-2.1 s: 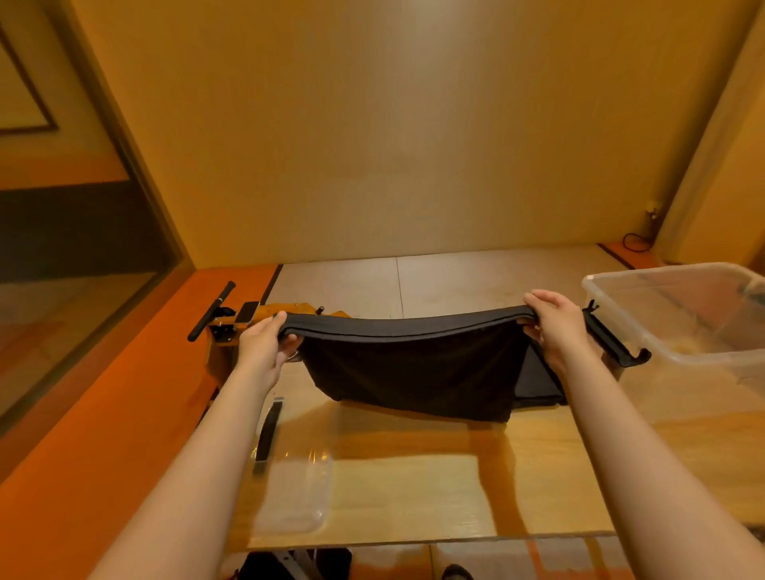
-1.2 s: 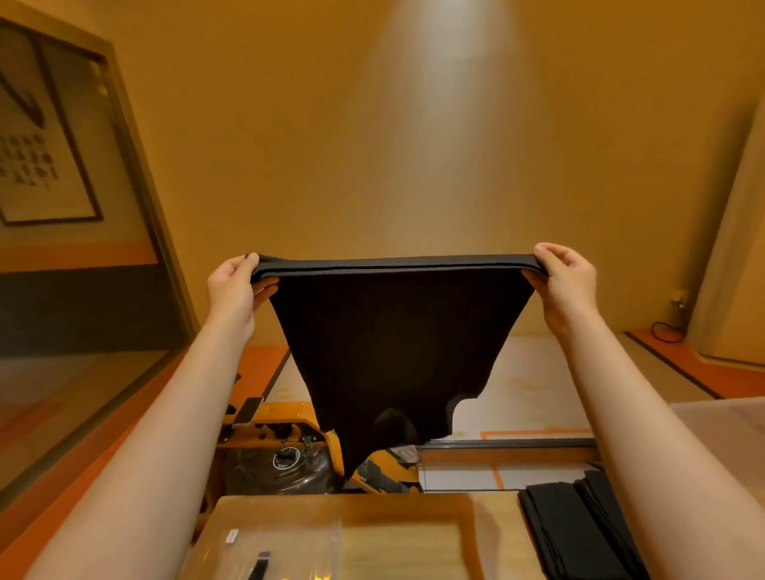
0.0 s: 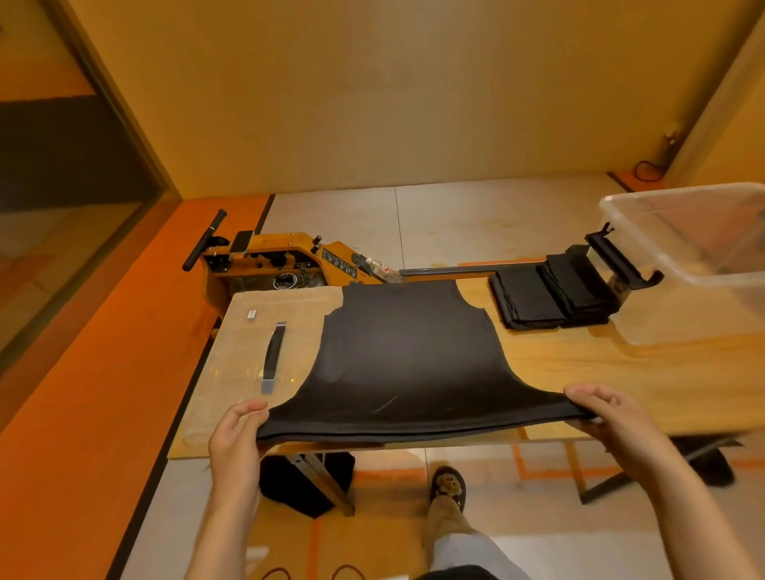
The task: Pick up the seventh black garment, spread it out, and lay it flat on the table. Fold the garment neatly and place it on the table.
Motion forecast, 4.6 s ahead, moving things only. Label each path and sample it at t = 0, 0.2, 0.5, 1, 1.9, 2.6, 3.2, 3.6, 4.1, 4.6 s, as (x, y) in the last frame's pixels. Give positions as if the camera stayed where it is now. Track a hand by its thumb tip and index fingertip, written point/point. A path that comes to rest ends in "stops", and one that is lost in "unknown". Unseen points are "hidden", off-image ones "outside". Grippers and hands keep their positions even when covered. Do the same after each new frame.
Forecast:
black sleeveless shirt: (409, 365) (409, 352) (414, 339) (406, 312) (427, 353) (432, 387) (427, 381) (418, 337) (390, 191) (396, 351)
left hand: (262, 411)/(270, 403) (271, 394)/(281, 387) (287, 340)/(295, 336) (331, 287)/(312, 282) (340, 389)/(336, 392) (337, 452)/(325, 446) (324, 435)/(318, 424) (316, 341)/(310, 334) (262, 178)/(254, 172) (309, 410)/(307, 403)
right hand: (565, 391)/(557, 399) (566, 381)/(552, 383) (533, 318)/(524, 324) (464, 286)/(480, 273) (500, 408)/(509, 380) (541, 426)/(558, 430) (532, 433)/(535, 430) (520, 322)/(523, 316) (503, 157)/(506, 149) (501, 369)/(501, 365)

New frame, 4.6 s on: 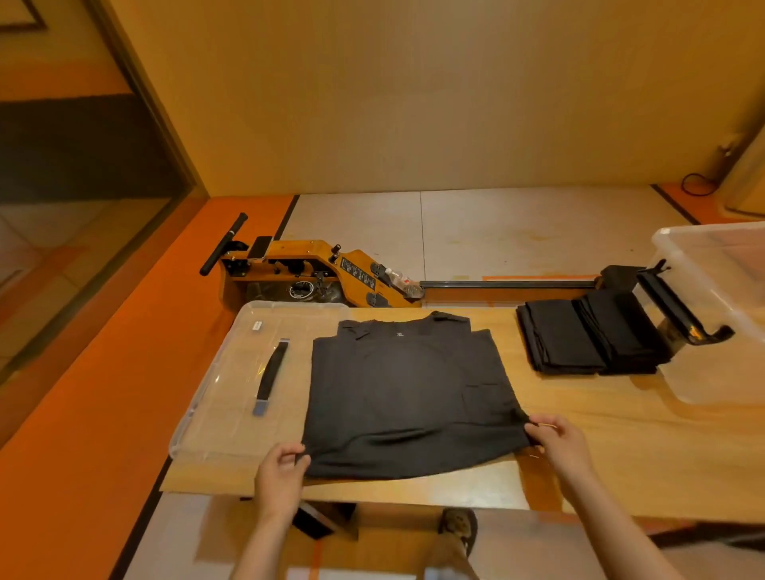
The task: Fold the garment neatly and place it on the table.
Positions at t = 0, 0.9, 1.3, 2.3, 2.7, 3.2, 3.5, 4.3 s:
black sleeveless shirt: (409, 397) (423, 435) (425, 425) (420, 408) (424, 424) (437, 427) (422, 389) (451, 354)
left hand: (309, 459)/(307, 452) (335, 376)/(327, 358) (333, 374)/(327, 372) (402, 462)/(389, 422) (333, 549)/(348, 471) (315, 467)/(323, 459) (258, 354)/(268, 344) (457, 229)/(452, 202)
right hand: (528, 428)/(528, 423) (494, 367)/(489, 351) (498, 365)/(499, 364) (461, 459)/(457, 428) (512, 529)/(513, 464) (549, 474)/(537, 460) (527, 353)/(521, 350) (544, 400)/(543, 406)

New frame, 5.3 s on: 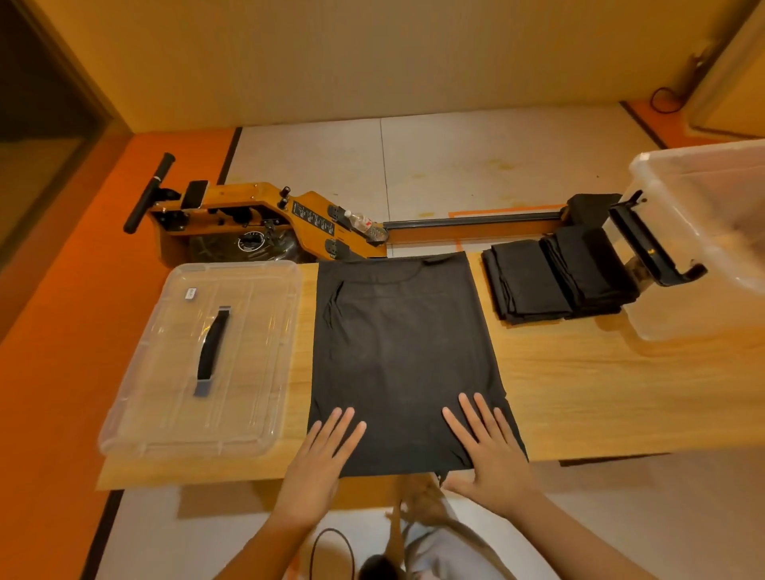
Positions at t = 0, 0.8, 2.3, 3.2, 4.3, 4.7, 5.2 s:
black sleeveless shirt: (404, 361) (400, 377) (404, 359) (411, 386) (411, 348) (407, 363) (407, 400)
left hand: (326, 501)/(356, 419) (306, 430)/(322, 434) (386, 419)/(387, 393) (362, 430)/(375, 428) (397, 352)/(392, 320) (392, 349)/(384, 316) (390, 486)/(395, 409)
right hand: (441, 489)/(446, 411) (507, 429)/(498, 434) (422, 425)/(426, 384) (480, 435)/(472, 436) (421, 352)/(430, 330) (418, 399)/(429, 359) (421, 478)/(414, 417)

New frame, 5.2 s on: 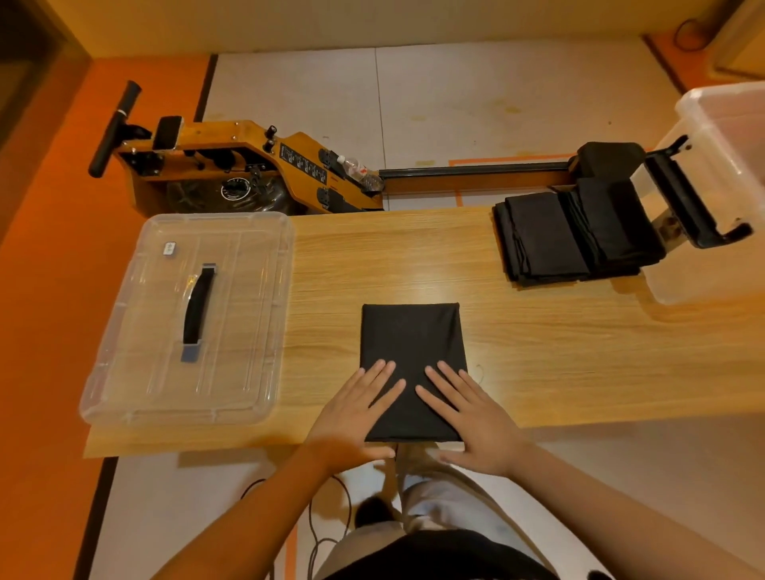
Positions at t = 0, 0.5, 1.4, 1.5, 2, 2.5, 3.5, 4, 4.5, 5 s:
black sleeveless shirt: (411, 365) (410, 384) (413, 362) (416, 361) (412, 359) (406, 357) (449, 389) (544, 257) (561, 213) (541, 231)
left hand: (393, 450)/(399, 375) (367, 423)/(391, 402) (372, 327)/(369, 343) (370, 326)/(367, 341) (369, 320)/(349, 309) (404, 348)/(397, 317) (433, 358)/(433, 345) (561, 210)/(552, 201) (524, 184)/(544, 165) (526, 206)/(506, 208)
right hand: (426, 444)/(419, 383) (452, 436)/(437, 412) (455, 343)/(465, 345) (457, 340)/(468, 344) (451, 323)/(469, 315) (410, 349)/(410, 326) (471, 383)/(483, 380) (569, 261)/(576, 273) (552, 248)/(560, 219) (561, 234)/(568, 211)

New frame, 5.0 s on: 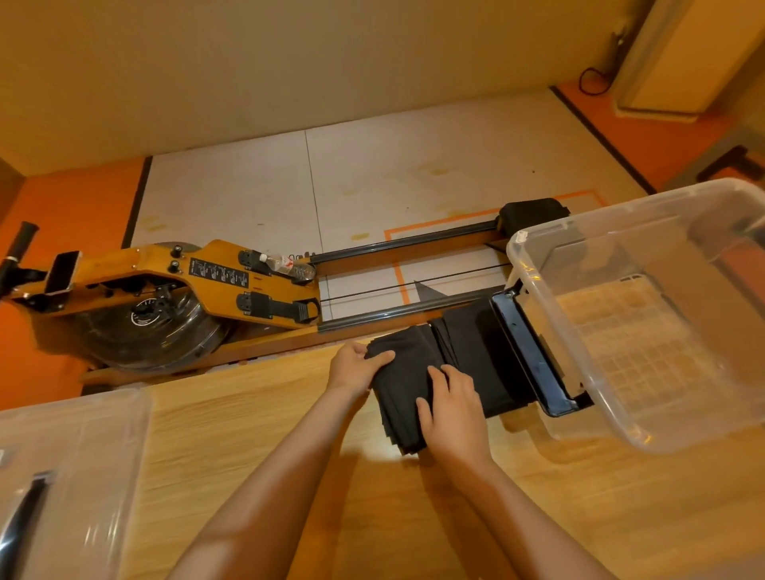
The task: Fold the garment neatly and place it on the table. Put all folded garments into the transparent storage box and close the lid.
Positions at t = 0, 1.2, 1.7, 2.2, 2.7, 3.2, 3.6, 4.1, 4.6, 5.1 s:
black sleeveless shirt: (406, 380) (411, 374) (401, 371) (391, 384) (376, 427) (380, 456) (391, 503) (432, 471) (554, 435) outside
stack of folded black garments: (394, 413) (394, 413) (396, 405) (385, 415) (374, 450) (379, 475) (388, 520) (428, 497) (571, 467) outside
left hand: (391, 349)/(373, 351) (387, 338)/(360, 329) (408, 363)/(391, 388) (393, 384)/(381, 398) (372, 447)/(331, 453) (383, 482)/(359, 495) (389, 454)/(444, 413) (404, 472)/(428, 431) (524, 394)/(494, 332) (736, 226)/(662, 250)
right hand: (420, 390)/(430, 356) (427, 400)/(440, 366) (406, 391)/(413, 366) (393, 406)/(399, 386) (389, 443)/(413, 406) (381, 476)/(400, 476) (392, 492)/(417, 462) (444, 494)/(461, 457) (563, 430)/(567, 397) outside/(740, 304)

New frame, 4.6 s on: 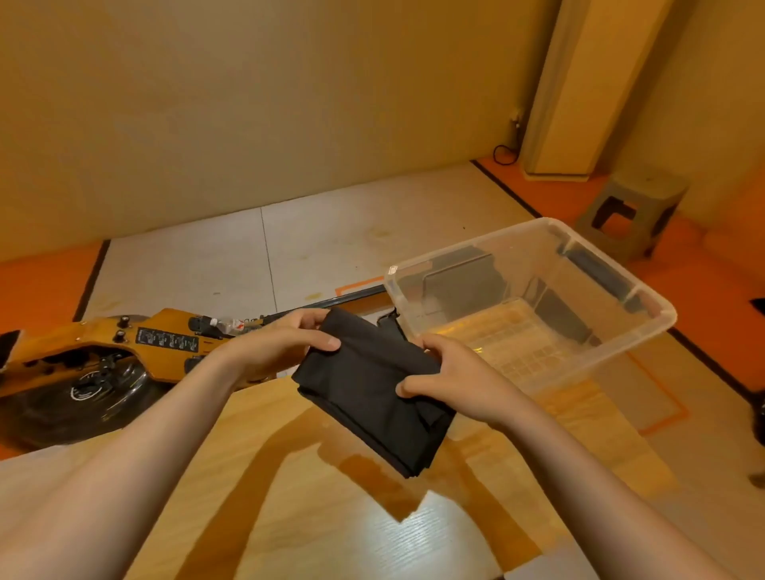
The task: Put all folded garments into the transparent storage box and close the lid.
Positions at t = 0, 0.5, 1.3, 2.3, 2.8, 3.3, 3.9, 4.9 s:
black sleeveless shirt: (373, 385) (526, 287) (514, 303) (507, 328) (530, 308) (532, 310) (540, 326) (540, 326)
stack of folded black garments: (371, 397) (521, 298) (511, 310) (506, 333) (533, 319) (533, 319) (536, 331) (536, 331)
left hand: (343, 355)/(356, 331) (501, 240)/(479, 263) (486, 290)/(470, 294) (493, 326)/(465, 324) (526, 316)/(501, 308) (531, 325)/(501, 306) (489, 265)/(464, 231) (363, 385)/(341, 383)
right hand: (394, 389)/(402, 368) (542, 286)/(523, 292) (521, 302)/(518, 316) (513, 315)/(510, 299) (531, 306)/(529, 266) (525, 331)/(512, 290) (522, 255)/(510, 214) (371, 389)/(379, 355)

